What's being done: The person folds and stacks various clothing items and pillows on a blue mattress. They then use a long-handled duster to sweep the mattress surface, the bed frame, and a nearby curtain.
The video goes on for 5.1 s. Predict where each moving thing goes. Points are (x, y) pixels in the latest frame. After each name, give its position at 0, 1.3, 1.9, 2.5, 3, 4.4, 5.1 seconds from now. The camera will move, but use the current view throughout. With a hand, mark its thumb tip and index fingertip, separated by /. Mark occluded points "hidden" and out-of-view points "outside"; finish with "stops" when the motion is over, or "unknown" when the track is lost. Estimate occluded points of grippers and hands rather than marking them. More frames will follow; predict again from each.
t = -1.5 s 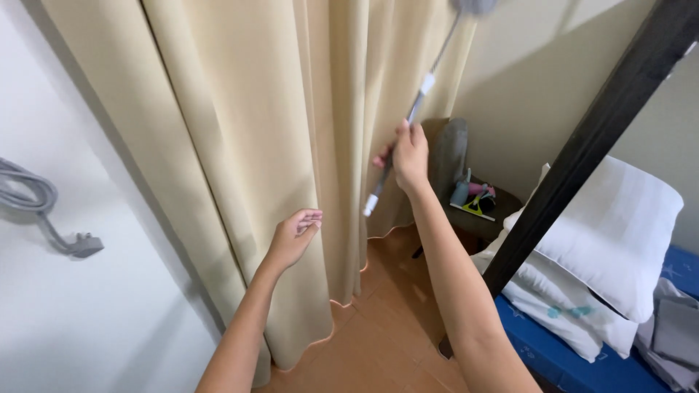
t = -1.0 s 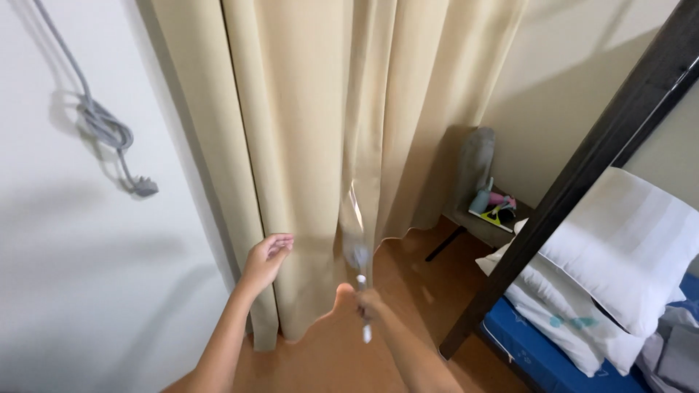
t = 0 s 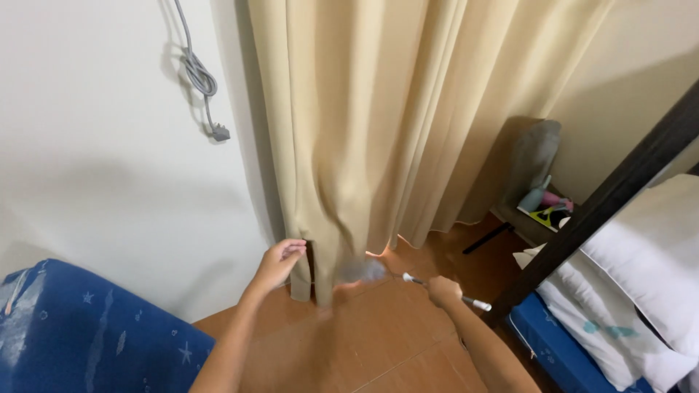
long-handled gray duster: (396, 275) (291, 217) outside hidden outside outside outside
left hand: (303, 249)/(306, 243) outside/(113, 389) outside outside outside outside outside
right hand: (423, 284)/(433, 289) (304, 222)/(309, 231) outside unknown

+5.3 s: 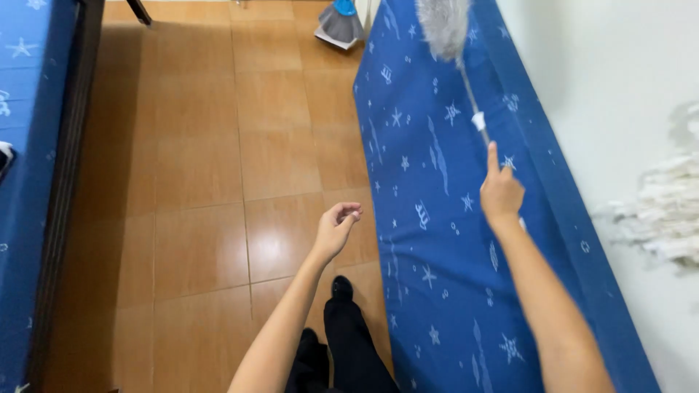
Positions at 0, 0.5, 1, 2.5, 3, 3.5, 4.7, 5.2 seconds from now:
long-handled gray duster: (470, 93) (462, 244) (499, 225) (615, 336) outside outside (465, 174) (483, 203)
left hand: (356, 213)/(359, 206) (348, 256)/(352, 249) (397, 296)/(399, 289) (458, 370)/(460, 361) (502, 370)/(503, 364) (448, 360)/(445, 358) (371, 250)/(372, 245) (374, 229)/(374, 225)
right hand: (494, 176)/(496, 142) (502, 270)/(509, 272) (537, 286)/(537, 263) outside outside outside (500, 204)/(501, 195) (516, 217)/(515, 213)

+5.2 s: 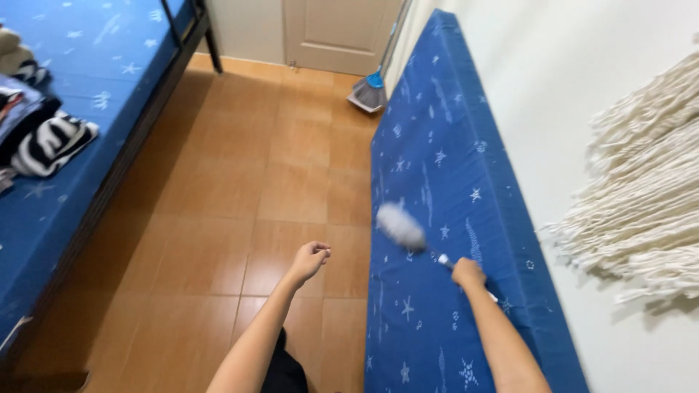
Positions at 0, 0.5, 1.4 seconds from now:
long-handled gray duster: (433, 252) outside outside
left hand: (327, 251)/(329, 249) (413, 202)/(415, 201) (481, 187)/(483, 189)
right hand: (458, 269)/(460, 266) outside outside

